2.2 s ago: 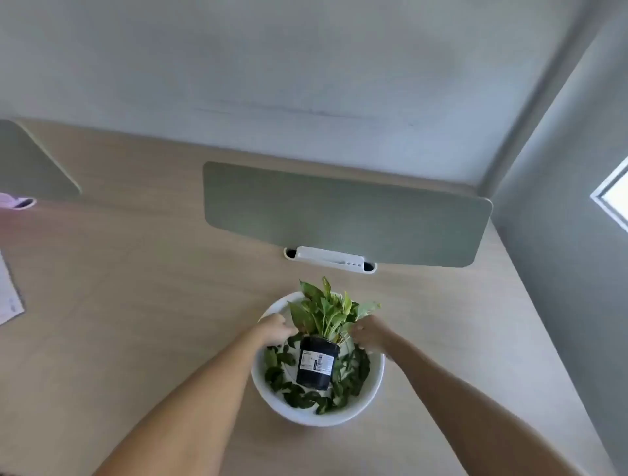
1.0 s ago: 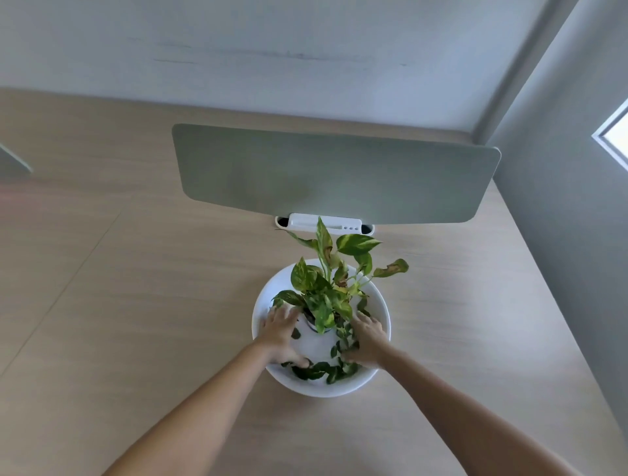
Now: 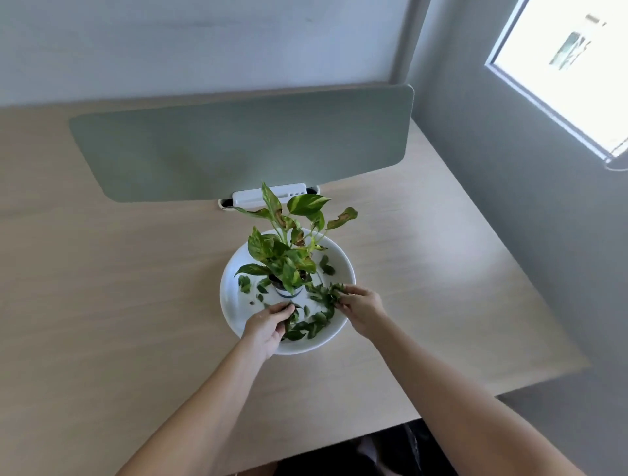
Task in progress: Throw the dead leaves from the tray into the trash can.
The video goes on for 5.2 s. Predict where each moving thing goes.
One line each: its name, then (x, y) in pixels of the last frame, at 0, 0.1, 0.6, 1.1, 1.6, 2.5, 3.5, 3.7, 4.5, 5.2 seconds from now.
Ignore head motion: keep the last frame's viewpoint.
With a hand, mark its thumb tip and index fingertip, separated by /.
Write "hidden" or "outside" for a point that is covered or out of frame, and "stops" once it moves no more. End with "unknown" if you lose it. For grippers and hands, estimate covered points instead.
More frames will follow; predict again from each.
bunch of loose leaves: (290, 320) (323, 319) (469, 366) (455, 444) (428, 437) (428, 437) hidden hidden hidden hidden
bunch of loose leaves: (332, 295) (367, 304) (520, 386) (491, 457) (447, 439) (447, 439) hidden hidden hidden hidden
left hand: (296, 309)/(295, 304) (331, 316)/(329, 310) (504, 384)/(522, 385) (510, 457)/(501, 446) (479, 441)/(471, 434) (472, 347)/(478, 347) (274, 284)/(277, 287) (269, 308)/(272, 298) (289, 326)/(286, 319) (298, 339)/(281, 309)
right hand: (337, 298)/(339, 291) (372, 308)/(372, 301) (550, 403)/(562, 399) (523, 471)/(532, 465) (504, 467)/(501, 460) (522, 354)/(508, 341) (331, 276)/(319, 268) (338, 299)/(321, 289) (338, 313)/(322, 304) (315, 336)/(321, 305)

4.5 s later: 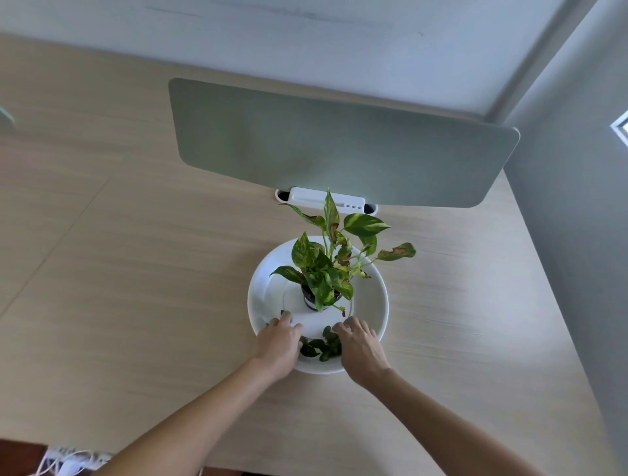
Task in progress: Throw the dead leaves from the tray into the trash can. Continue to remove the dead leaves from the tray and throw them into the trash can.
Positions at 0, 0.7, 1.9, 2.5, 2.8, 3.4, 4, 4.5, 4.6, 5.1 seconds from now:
bunch of loose leaves: (310, 348) (304, 350) (404, 409) outside outside outside hidden hidden hidden hidden
bunch of loose leaves: (332, 343) (323, 347) (481, 447) outside outside outside hidden hidden hidden hidden
left hand: (296, 338)/(296, 329) (302, 353)/(294, 317) (407, 402)/(416, 405) outside outside outside (409, 413)/(410, 419) (295, 335)/(301, 324) (299, 341)/(305, 332) (291, 329)/(289, 331)
right hand: (350, 341)/(336, 326) (319, 356)/(334, 326) (466, 431)/(485, 439) outside outside outside (513, 440)/(504, 423) (374, 335)/(364, 329) (365, 326)/(356, 319) (342, 309)/(341, 312)

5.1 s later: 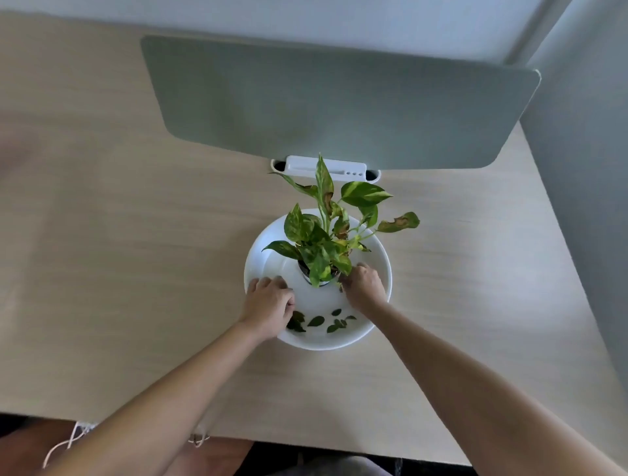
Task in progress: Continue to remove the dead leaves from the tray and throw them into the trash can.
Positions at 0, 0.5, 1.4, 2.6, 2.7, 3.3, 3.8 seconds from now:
bunch of loose leaves: (296, 321) (300, 319) (307, 319) (299, 325) (294, 327) (285, 286) (269, 280)
bunch of loose leaves: (339, 321) (336, 316) (340, 313) (351, 302) (351, 303) (338, 306) (290, 326)
left hand: (291, 303)/(289, 305) (294, 315)/(289, 300) (293, 320)/(301, 310) (292, 330)/(288, 330) (287, 333)/(281, 333) (285, 294)/(283, 302) (267, 282)/(270, 281)
right hand: (343, 280)/(343, 283) (349, 316)/(336, 314) (349, 311)/(344, 309) (358, 304)/(344, 300) (360, 304)/(344, 301) (340, 320)/(329, 313) (294, 329)/(278, 328)

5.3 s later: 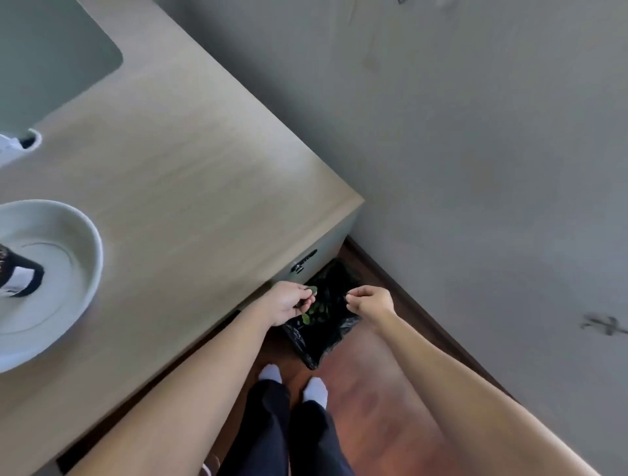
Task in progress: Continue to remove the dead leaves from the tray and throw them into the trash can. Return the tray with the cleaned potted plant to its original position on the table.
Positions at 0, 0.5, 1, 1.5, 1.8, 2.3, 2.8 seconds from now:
leafy plant in black pot: (12, 269) (12, 269) (12, 269) (12, 269) (12, 269) outside outside
round white tray: (27, 280) (27, 280) (27, 280) (27, 280) (27, 280) (16, 274) outside
bunch of loose leaves: (311, 293) (315, 311) (315, 311) hidden hidden hidden hidden
bunch of loose leaves: (348, 298) (324, 312) (324, 312) hidden hidden hidden hidden
left hand: (309, 297)/(315, 298) (315, 297)/(310, 302) (315, 251)/(322, 261) (101, 272)/(106, 283) outside outside outside
right hand: (346, 301)/(347, 298) (349, 304)/(342, 300) (357, 259)/(348, 253) (211, 230)/(194, 232) (84, 267)/(66, 271) (51, 251)/(55, 249) (19, 222)/(35, 207)

